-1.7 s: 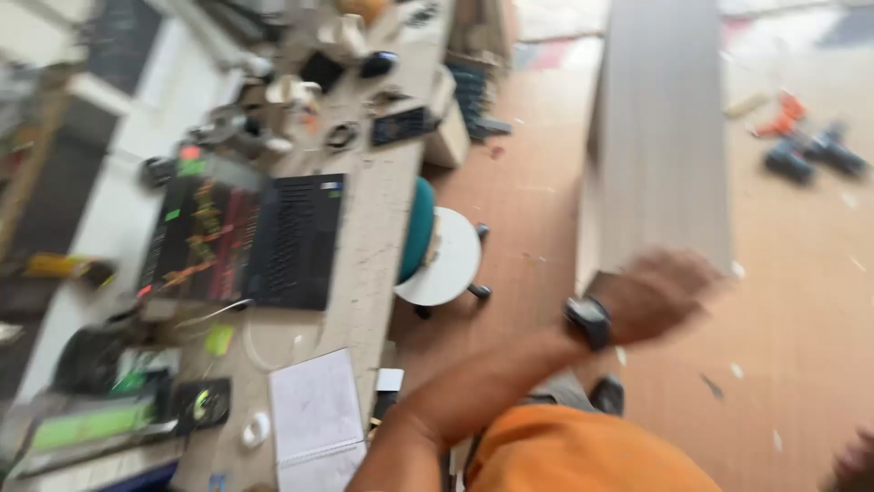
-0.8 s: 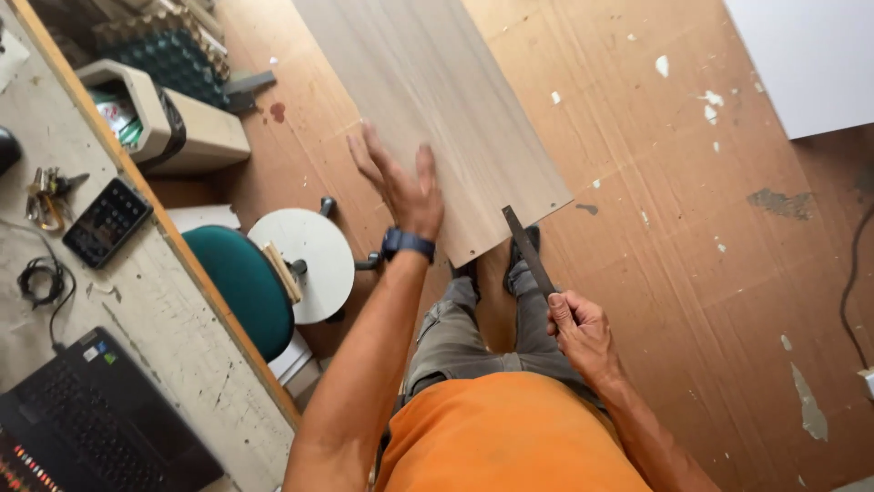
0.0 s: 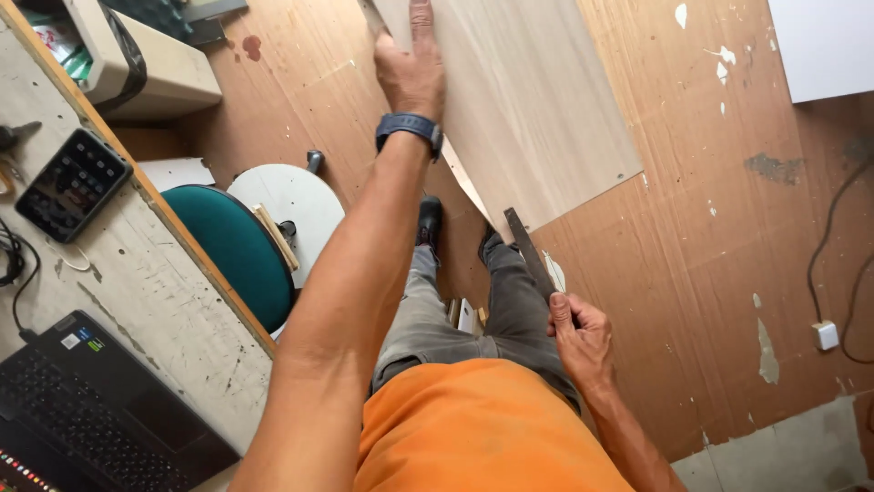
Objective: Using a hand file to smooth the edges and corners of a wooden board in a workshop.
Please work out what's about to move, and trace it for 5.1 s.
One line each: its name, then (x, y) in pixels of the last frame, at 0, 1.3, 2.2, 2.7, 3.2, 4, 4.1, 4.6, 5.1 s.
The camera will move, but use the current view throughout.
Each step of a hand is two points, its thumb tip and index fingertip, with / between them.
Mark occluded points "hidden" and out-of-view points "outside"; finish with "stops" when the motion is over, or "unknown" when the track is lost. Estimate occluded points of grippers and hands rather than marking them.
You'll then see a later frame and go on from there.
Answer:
flat metal hand file: (531, 256) (507, 231) (521, 187) (517, 248) (515, 189) (533, 201) (534, 238) (607, 120) (567, 186)
left hand: (423, 4)/(417, 32) (415, 4)/(409, 58) (417, 5)/(420, 41) (421, 4)/(382, 33) (419, 7)/(403, 38) (415, 4)/(399, 32) (418, 6)/(411, 43) (418, 6)/(416, 45) (421, 9)/(422, 44)
right hand: (556, 297)/(552, 331) (529, 264)/(538, 314) (543, 243)/(549, 293) (542, 277)/(551, 326) (544, 236)/(552, 291) (563, 248)/(573, 294) (571, 265)/(570, 304) (621, 181)/(613, 233) (585, 247)/(576, 260)

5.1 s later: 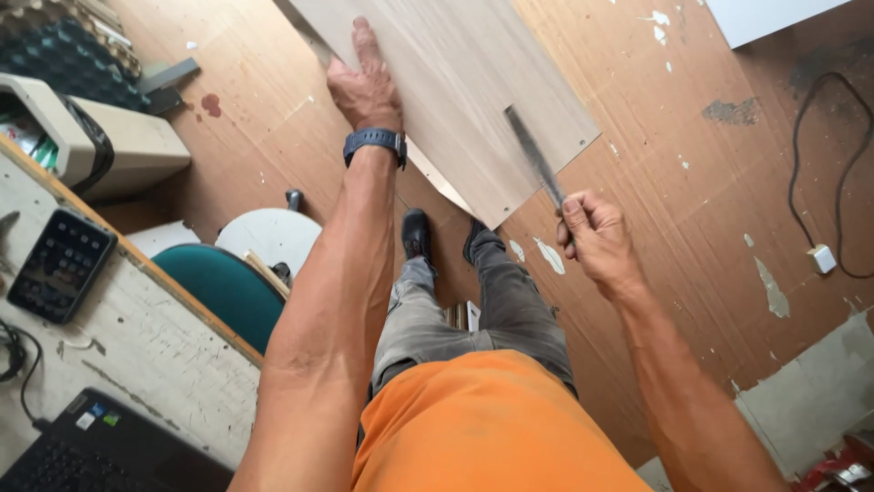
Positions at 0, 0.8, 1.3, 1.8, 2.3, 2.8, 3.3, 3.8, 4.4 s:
flat metal hand file: (534, 154) (481, 217) (474, 168) (484, 217) (485, 159) (480, 217) (483, 163) (519, 227) (617, 249)
left hand: (357, 19)/(366, 53) (351, 22)/(333, 59) (352, 16)/(363, 60) (354, 21)/(369, 60) (353, 19)/(366, 55) (355, 21)/(365, 56) (354, 22)/(358, 55) (354, 21)/(363, 63) (500, 327)/(497, 310)
right hand: (564, 208)/(559, 223) (517, 242)/(523, 274) (512, 217)/(529, 256) (525, 249)/(527, 277) (527, 215)/(533, 253) (524, 248)/(524, 276) (525, 214)/(529, 257) (552, 263)/(544, 285) (618, 287)/(603, 304)

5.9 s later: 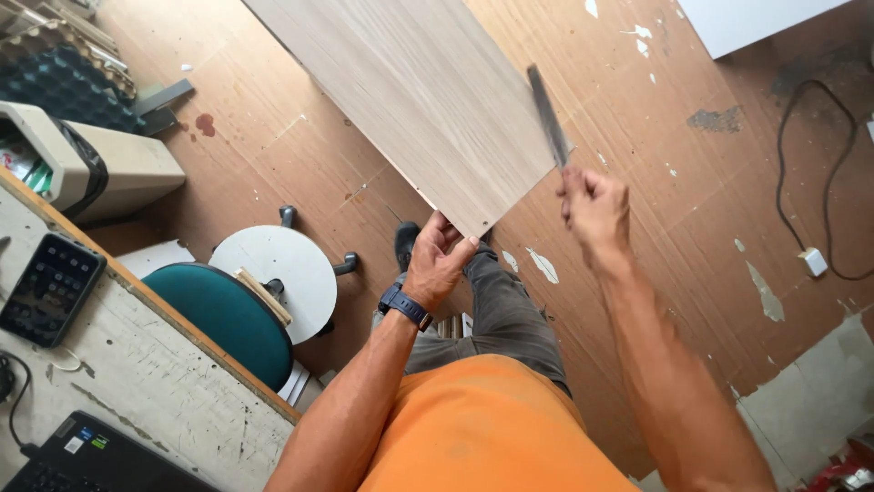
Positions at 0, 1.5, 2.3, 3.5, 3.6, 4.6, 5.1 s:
flat metal hand file: (549, 116) (473, 194) (477, 197) (505, 198) (502, 252) (515, 172) (522, 198)
left hand: (481, 243)/(468, 203) (362, 59)/(333, 81) (366, 62)/(330, 83) (402, 52)/(338, 79) (402, 56)/(335, 81) (406, 60)/(331, 82) (390, 53)/(322, 72)
right hand: (564, 174)/(556, 204) (509, 219)/(511, 248) (512, 219)/(514, 253) (525, 233)/(531, 265) (527, 255)/(532, 287) (532, 213)/(532, 251) (545, 234)/(540, 263)

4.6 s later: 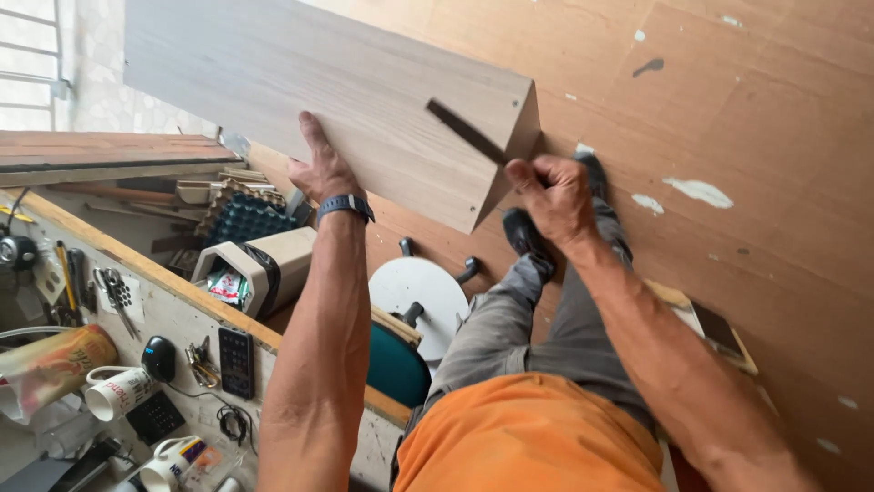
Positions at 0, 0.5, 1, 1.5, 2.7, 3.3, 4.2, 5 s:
flat metal hand file: (468, 134) (500, 154) (501, 207) (491, 171) (498, 194) (459, 96) (468, 225) (463, 217)
right hand: (507, 167)/(537, 204) (538, 180)/(561, 211) (538, 200)/(563, 223) (532, 171)/(563, 207) (533, 207)/(572, 240) (501, 156)/(543, 190) (499, 231)/(541, 263) (502, 218)/(535, 245)

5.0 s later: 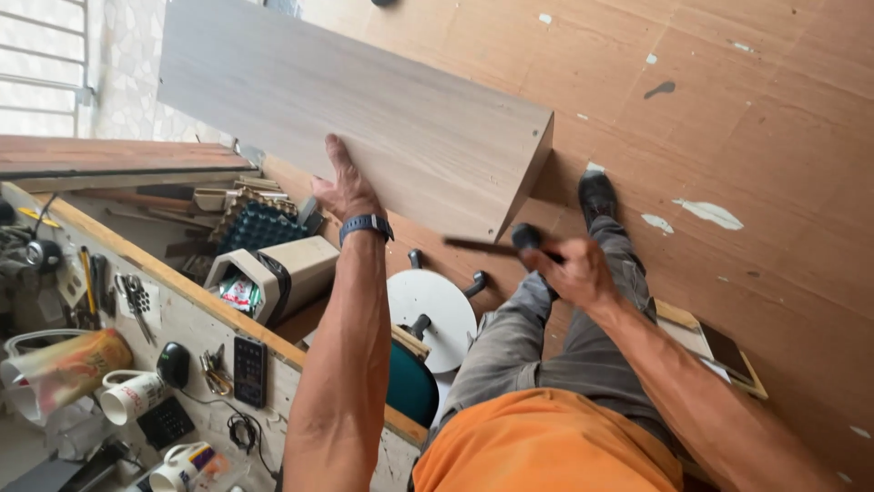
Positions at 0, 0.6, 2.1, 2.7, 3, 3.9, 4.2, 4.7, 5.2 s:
flat metal hand file: (483, 247) (488, 256) (470, 228) (507, 236) (524, 199) (480, 251) (481, 252) (457, 221) (469, 240)
left hand: (331, 136)/(314, 179) (327, 137)/(313, 180) (336, 129)/(318, 160) (349, 118)/(326, 163) (347, 114)/(325, 164) (327, 137)/(312, 171) stops
right hand: (521, 250)/(553, 277) (521, 267)/(561, 294) (507, 228)/(527, 244) (540, 232)/(561, 250) (561, 187)/(576, 221) (527, 254)/(556, 292) (521, 265)/(552, 305) (504, 245)/(539, 280) (516, 259)/(547, 295)

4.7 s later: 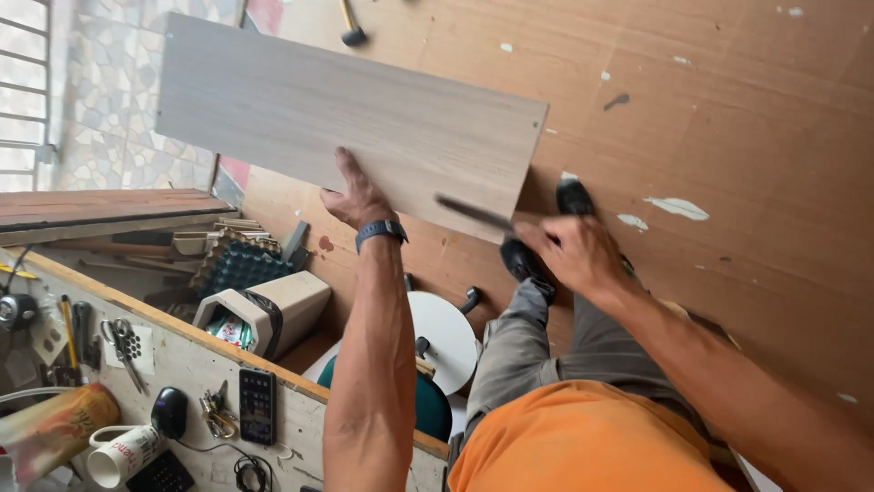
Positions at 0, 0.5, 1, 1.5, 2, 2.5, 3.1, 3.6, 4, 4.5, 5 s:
flat metal hand file: (477, 215) (488, 232) (504, 250) (491, 225) (506, 258) (501, 160) (510, 248) (476, 194) (474, 204) (506, 250) (482, 226)
left hand: (341, 151)/(321, 186) (345, 149)/(325, 182) (351, 145)/(328, 194) (350, 139)/(325, 188) (353, 145)/(328, 194) (350, 143)/(324, 190) (340, 162)/(345, 189) stops
right hand: (524, 231)/(560, 262) (535, 245)/(568, 277) (526, 240)/(555, 269) (517, 227)/(533, 248) (528, 251)/(538, 264) (533, 188)/(544, 216) (549, 258)/(565, 286) (519, 230)/(543, 265) (520, 242)/(548, 271) (535, 263)/(561, 292) (521, 237)/(539, 267)

